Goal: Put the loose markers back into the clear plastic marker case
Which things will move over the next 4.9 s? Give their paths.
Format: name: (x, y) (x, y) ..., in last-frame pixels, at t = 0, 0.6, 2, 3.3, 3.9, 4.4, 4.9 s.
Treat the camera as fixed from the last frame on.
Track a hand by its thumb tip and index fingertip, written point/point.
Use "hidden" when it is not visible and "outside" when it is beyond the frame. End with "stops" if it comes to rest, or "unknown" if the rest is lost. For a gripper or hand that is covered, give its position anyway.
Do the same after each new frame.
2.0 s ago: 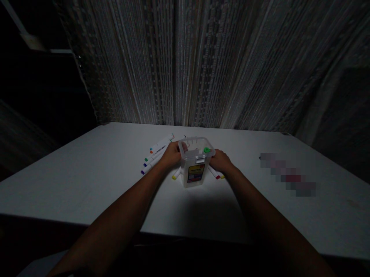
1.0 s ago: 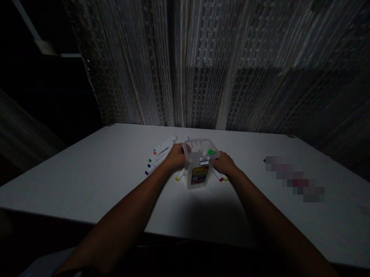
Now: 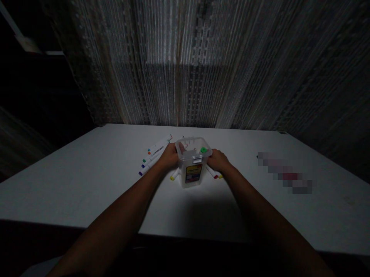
left hand: (187, 155)/(182, 155) (187, 149)/(184, 151) (178, 145)/(171, 149) (120, 150)/(118, 149) (185, 144)/(185, 143) (187, 145)/(186, 146) (189, 144)/(188, 148)
right hand: (202, 155)/(203, 154) (202, 151)/(205, 147) (204, 155)/(207, 155) (204, 156)/(205, 155) (206, 155)/(206, 155) (206, 155)/(206, 155) (211, 135)/(206, 137)

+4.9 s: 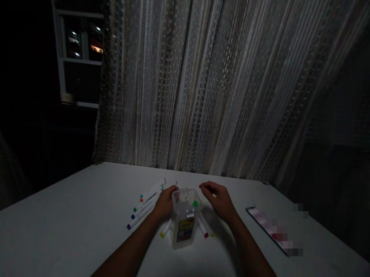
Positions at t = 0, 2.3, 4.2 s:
clear plastic marker case: (185, 219) (179, 221) (176, 212)
white marker with green cap: (193, 222) (172, 216) (169, 216)
white marker with green cap: (148, 200) (148, 200) (176, 175)
left hand: (182, 193)/(180, 196) (71, 223)/(76, 216) (175, 165)/(170, 162)
right hand: (201, 186)/(196, 188) (175, 189)/(172, 184) (177, 232)/(180, 208)

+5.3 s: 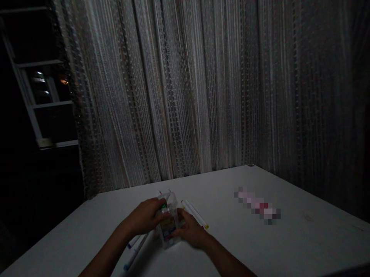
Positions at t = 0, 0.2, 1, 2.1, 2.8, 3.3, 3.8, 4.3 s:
white marker with yellow cap: (195, 215) (195, 215) (195, 215) (195, 215) (195, 215) (195, 215) (195, 215) (191, 221)
left hand: (168, 213)/(165, 210) (168, 212)/(166, 211) (145, 198)/(149, 196) (151, 199)/(161, 198) stops
right hand: (170, 236)/(170, 214) (170, 239)/(170, 214) (169, 235)/(170, 213) (189, 207)/(189, 205) (190, 208)/(187, 206) (189, 207)/(186, 208) (188, 208)/(186, 208) (188, 211)/(185, 207)

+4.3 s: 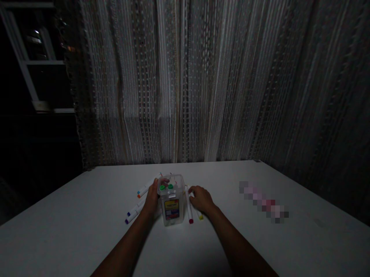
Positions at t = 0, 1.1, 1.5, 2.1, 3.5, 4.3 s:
left hand: (157, 178)/(166, 180) (157, 179)/(166, 181) (157, 178)/(167, 181) (158, 178)/(167, 182) (165, 183)/(168, 183) (168, 184)/(169, 183)

